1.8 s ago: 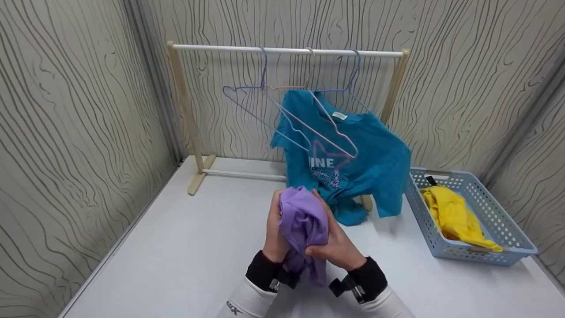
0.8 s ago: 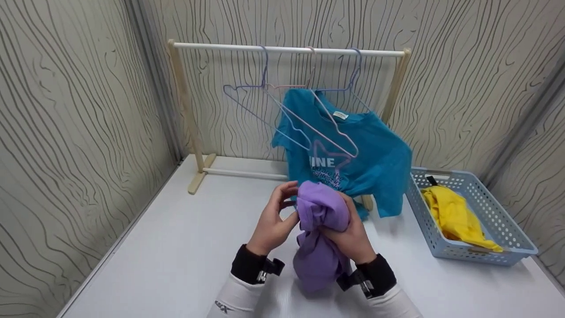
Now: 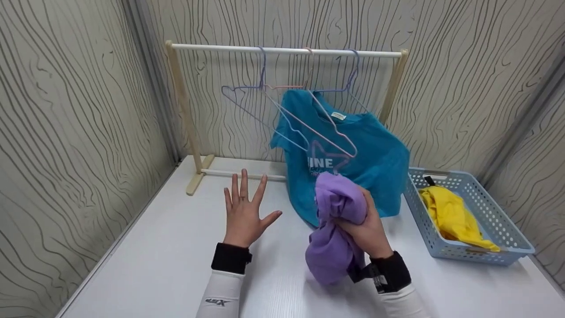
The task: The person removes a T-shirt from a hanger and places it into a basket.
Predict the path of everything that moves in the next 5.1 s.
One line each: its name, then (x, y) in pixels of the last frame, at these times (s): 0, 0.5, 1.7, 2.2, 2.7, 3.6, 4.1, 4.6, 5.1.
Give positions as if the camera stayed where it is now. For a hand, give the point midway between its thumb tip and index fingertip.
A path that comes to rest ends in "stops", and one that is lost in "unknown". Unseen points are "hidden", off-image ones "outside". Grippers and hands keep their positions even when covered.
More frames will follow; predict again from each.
purple T-shirt: (335, 225) (382, 215) (461, 180) (456, 192) (451, 204) stops
teal T-shirt: (343, 159) (343, 159) (343, 159) (343, 159) (343, 159) (337, 163) (340, 151) (351, 153) (357, 187)
blue wire hanger: (347, 100) (347, 100) (347, 100) (347, 100) (347, 100) (346, 101) (357, 85) (369, 88) (378, 135)
right hand: (349, 209) (402, 193) (484, 167) unknown

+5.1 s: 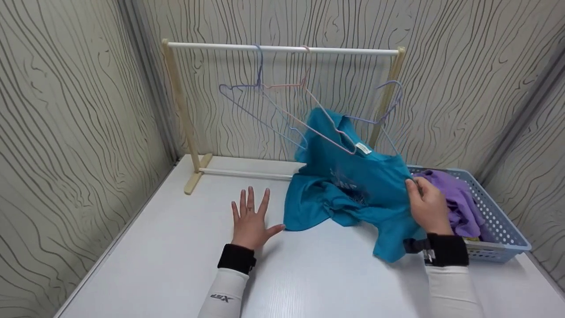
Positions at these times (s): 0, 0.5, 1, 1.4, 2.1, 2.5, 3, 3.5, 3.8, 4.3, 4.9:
teal T-shirt: (355, 185) (369, 214) (373, 231) (348, 235) (319, 244) (312, 248) (313, 247) (314, 244) (316, 242) (316, 243) (310, 243)
blue wire hanger: (375, 133) (379, 166) (360, 187) (325, 199) (325, 200) (339, 219) (343, 220) (348, 218) (356, 216) (371, 206) (438, 185)
right hand: (415, 193) (435, 222) (435, 236) (404, 240) (376, 217) (343, 216) (343, 225) (351, 222) (358, 220) (387, 208) (455, 204)

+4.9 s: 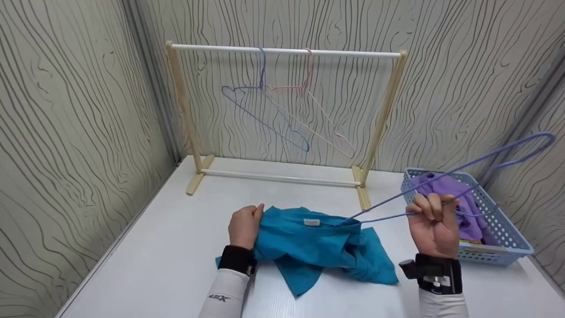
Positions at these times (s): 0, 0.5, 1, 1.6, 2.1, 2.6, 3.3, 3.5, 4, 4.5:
blue wire hanger: (440, 187) (462, 193) (378, 217) (344, 236) (340, 234) (326, 210) (327, 200) (342, 181) (376, 145) (395, 98)
left hand: (268, 222) (265, 226) (276, 206) (312, 232) (304, 232) (283, 219) (277, 201) (269, 193) (284, 206) (305, 227)
right hand: (457, 206) (478, 211) (398, 211) (350, 231) (355, 231) (388, 236) (402, 226) (412, 218) (436, 199) (440, 152)

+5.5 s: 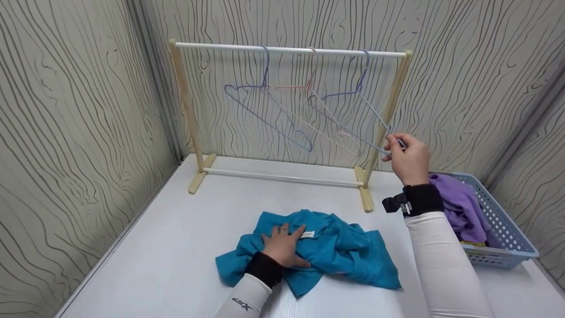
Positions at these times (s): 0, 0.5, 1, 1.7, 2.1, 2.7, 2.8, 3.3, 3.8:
teal T-shirt: (315, 247) (318, 253) (316, 252) (317, 228) (312, 232) (318, 234) (318, 234) (331, 228) hidden
left hand: (313, 252) (306, 246) (303, 238) (304, 215) (311, 214) (312, 220) (311, 220) (294, 202) unknown
right hand: (393, 145) (392, 147) (407, 151) (349, 205) (321, 230) (326, 236) (326, 236) (339, 227) unknown

